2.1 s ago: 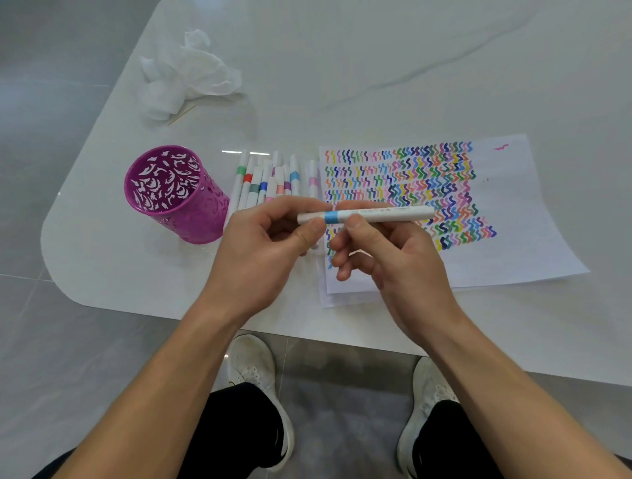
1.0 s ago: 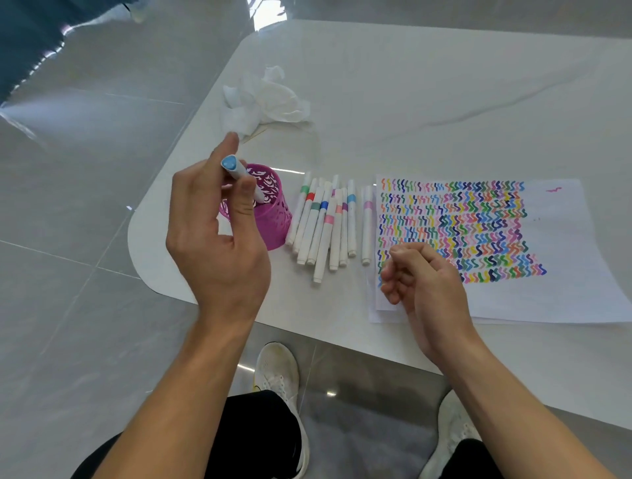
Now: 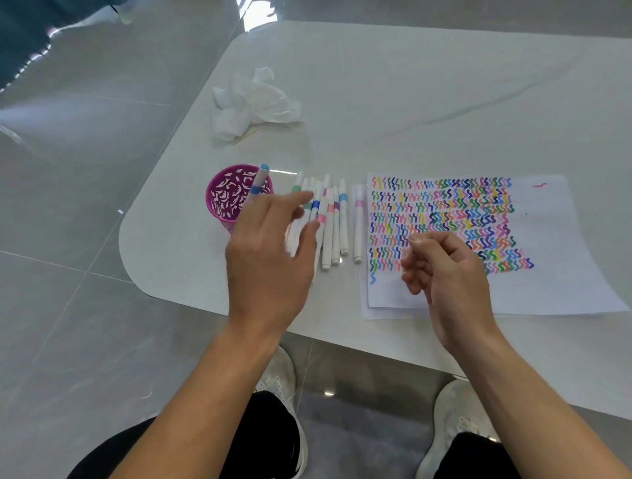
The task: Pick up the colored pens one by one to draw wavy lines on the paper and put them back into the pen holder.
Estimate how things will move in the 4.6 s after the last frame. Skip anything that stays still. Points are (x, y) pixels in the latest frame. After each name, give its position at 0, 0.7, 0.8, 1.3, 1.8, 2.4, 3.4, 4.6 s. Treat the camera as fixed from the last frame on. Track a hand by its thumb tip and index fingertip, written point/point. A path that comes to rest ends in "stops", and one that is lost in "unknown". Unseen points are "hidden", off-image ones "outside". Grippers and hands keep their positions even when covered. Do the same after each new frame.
white marker with pink band: (321, 227) (327, 236) (328, 237) (340, 239) (375, 241) (469, 259) (463, 280) (455, 280)
white cap with pink end: (323, 204) (324, 205) (325, 203) (343, 208) (379, 204) (469, 212) (408, 264) (402, 270)
left hand: (314, 220)/(304, 194) (321, 269)/(319, 258) (318, 271)/(320, 258) (329, 264)/(318, 262) (357, 265)/(348, 257) (438, 293)/(423, 276) (416, 270)/(416, 255) (396, 269)/(403, 259)
right hand: (412, 238)/(410, 245) (435, 240)/(431, 249) (434, 241)/(431, 251) (430, 241)/(425, 251) (417, 237)/(411, 240) (451, 236)/(445, 243) (427, 277)/(427, 270) (410, 272)/(445, 299)

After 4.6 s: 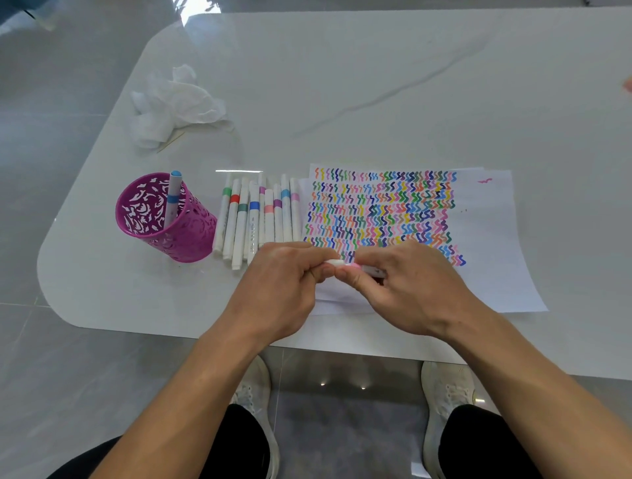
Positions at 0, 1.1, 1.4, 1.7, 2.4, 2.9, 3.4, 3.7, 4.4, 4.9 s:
white marker with pink band: (367, 270) (363, 268) (381, 272) (366, 278) (364, 289) (360, 289) (362, 291) (372, 280) (387, 221) (370, 228)
white cap with pink end: (335, 263) (314, 257) (312, 260) (311, 265) (310, 266) (309, 268) (308, 265) (307, 265) (313, 239) (320, 247)
left hand: (329, 263)/(337, 251) (305, 261)/(313, 246) (303, 263)/(314, 248) (301, 269)/(313, 254) (307, 271)/(312, 245) (304, 272)/(311, 248) (304, 266)/(310, 244) (304, 267)/(310, 245) (311, 239)/(317, 231) (320, 248)/(331, 245)
right hand: (337, 265)/(378, 287) (350, 273)/(354, 261) (344, 256)/(344, 266) (333, 271)/(348, 269) (329, 280)/(350, 280) (324, 277)/(345, 280) (325, 283)/(348, 286) (330, 271)/(351, 273) (368, 215)/(352, 217) (352, 219)/(340, 232)

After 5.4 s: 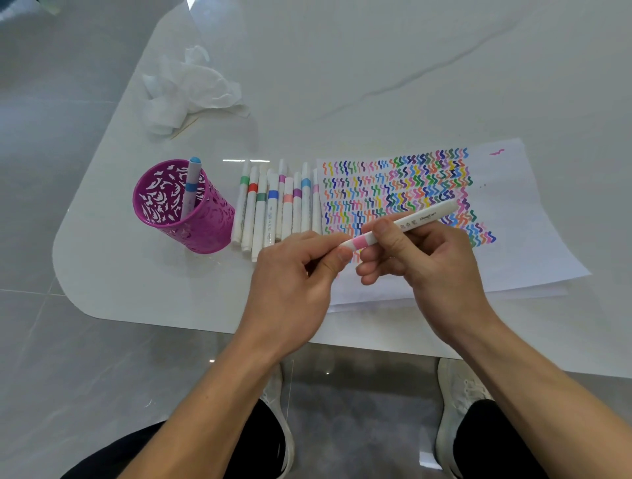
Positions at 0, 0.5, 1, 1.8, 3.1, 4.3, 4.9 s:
white marker with pink band: (400, 226) (371, 222) (190, 175) (196, 190) stops
white marker with peach band: (287, 212) (287, 212) (287, 212) (287, 212) (287, 212) (298, 227) (369, 200)
white cap with pink end: (346, 246) (317, 224) (147, 151) (198, 180) (197, 167) stops
white cap with peach end: (289, 186) (289, 186) (289, 186) (289, 186) (289, 186) (292, 193) (375, 166)
left hand: (347, 247)/(354, 234) (326, 225)/(328, 208) (155, 152)/(156, 138) (200, 183)/(186, 169) (302, 246)/(284, 225) (300, 247)/(288, 238) (339, 241)/(328, 231)
right hand: (381, 218)/(364, 232) (367, 219)/(348, 234) (361, 227)/(350, 235) (367, 226)/(356, 232) (390, 214)/(380, 221) (380, 217)/(373, 224) (383, 202)/(364, 209)

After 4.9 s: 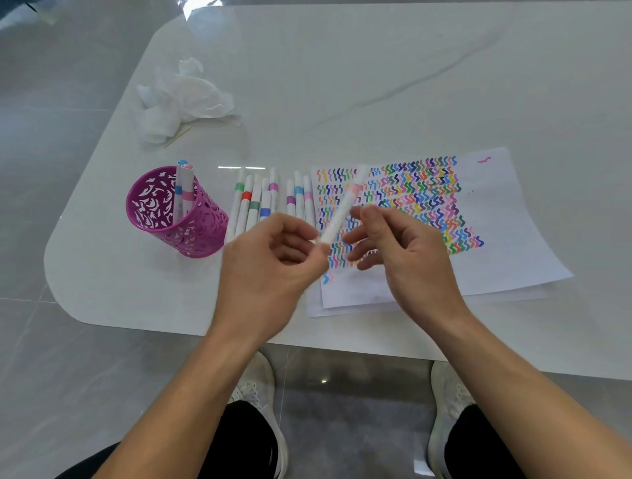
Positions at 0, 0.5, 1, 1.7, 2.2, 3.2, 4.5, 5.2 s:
white marker with peach band: (343, 207) (358, 222) (372, 258) (387, 243) (366, 252) (381, 282) (393, 270) (412, 219)
white cap with peach end: (360, 175) (335, 207) (345, 252) (325, 238) (314, 248) (322, 269) (319, 266) (324, 234)
left hand: (326, 247)/(315, 237) (348, 242)/(337, 222) (344, 250)/(353, 244) (330, 237)/(331, 227) (321, 249)/(324, 233) (329, 272)/(324, 255) (329, 264)/(319, 250) (316, 232)/(328, 231)
right hand: (367, 209)/(350, 216) (357, 224)/(356, 229) (349, 256)/(363, 264) (371, 238)/(368, 232) (379, 247)/(352, 232) (346, 273)/(368, 276) (355, 258)/(368, 258) (388, 210)/(379, 216)

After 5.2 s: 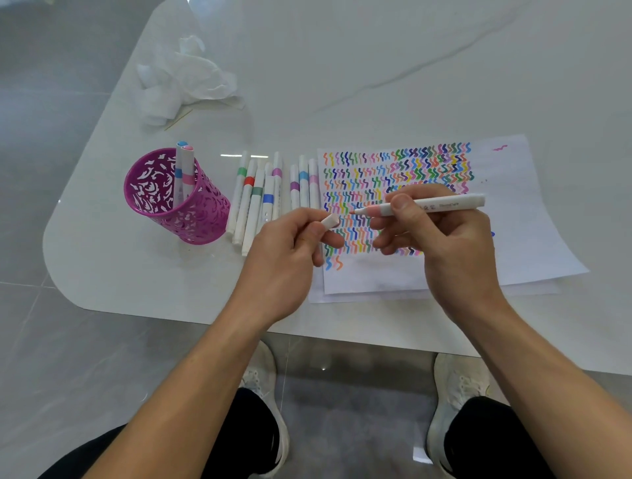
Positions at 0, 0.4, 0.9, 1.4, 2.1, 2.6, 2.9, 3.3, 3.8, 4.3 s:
white marker with peach band: (423, 205) (398, 217) (398, 219) (369, 204) (125, 155) (171, 167) (188, 181) stops
white marker with purple band: (295, 192) (295, 192) (295, 192) (295, 192) (295, 192) (295, 192) (295, 192) (295, 192) (295, 192) (291, 213)
white cap with peach end: (330, 221) (345, 231) (343, 233) (316, 207) (87, 134) (172, 161) (189, 178) (191, 168) stops
white cap with purple end: (294, 173) (294, 173) (294, 173) (294, 173) (294, 173) (294, 173) (294, 173) (294, 173) (294, 173) (292, 190)
left hand: (321, 219)/(334, 218) (332, 230)/(353, 229) (330, 230)/(348, 234) (317, 206)/(329, 199) (74, 129)/(70, 108) (169, 161)/(161, 145) (186, 174)/(179, 155) (196, 171)/(176, 147) (300, 238)/(301, 217) (300, 242)/(292, 243)
right hand: (398, 196)/(388, 202) (378, 210)/(370, 219) (376, 213)/(367, 221) (374, 209)/(364, 212) (376, 207)/(367, 218) (381, 200)/(362, 215) (393, 194)/(367, 209) (392, 197)/(368, 213) (395, 197)/(374, 212) (396, 196)/(375, 213)

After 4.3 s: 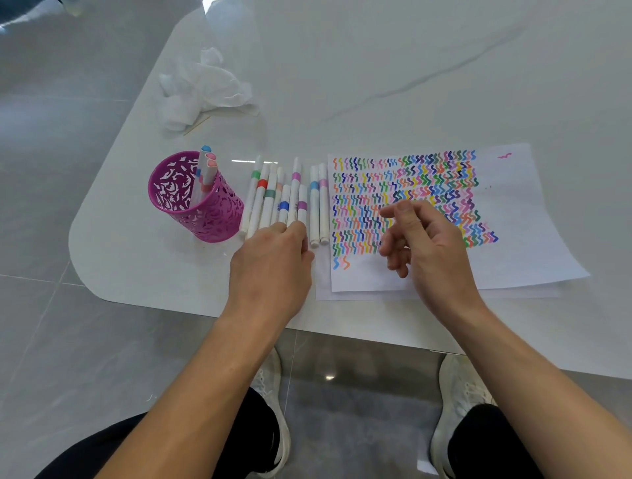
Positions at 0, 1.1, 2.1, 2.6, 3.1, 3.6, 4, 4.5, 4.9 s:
white marker with purple band: (302, 212) (370, 215) (381, 252) (384, 256) (394, 232) (373, 257) (405, 239) (397, 260) (395, 263)
white cap with purple end: (302, 193) (376, 181) (352, 249) (356, 250) (328, 236) (329, 248) (329, 256) stops
left hand: (309, 241)/(301, 242) (369, 261)/(356, 244) (355, 247)/(357, 233) (352, 246)/(356, 237) (337, 233)/(334, 219) (337, 245)/(335, 230) (337, 254)/(332, 240) (336, 255)/(332, 242) (336, 255)/(333, 245)
right hand: (401, 199)/(381, 215) (370, 218)/(365, 227) (357, 253)/(377, 263) (356, 253)/(399, 271) (387, 226)/(377, 211) (365, 256)/(361, 239) (367, 244)/(374, 240) (363, 251)/(378, 259) (358, 255)/(376, 262)

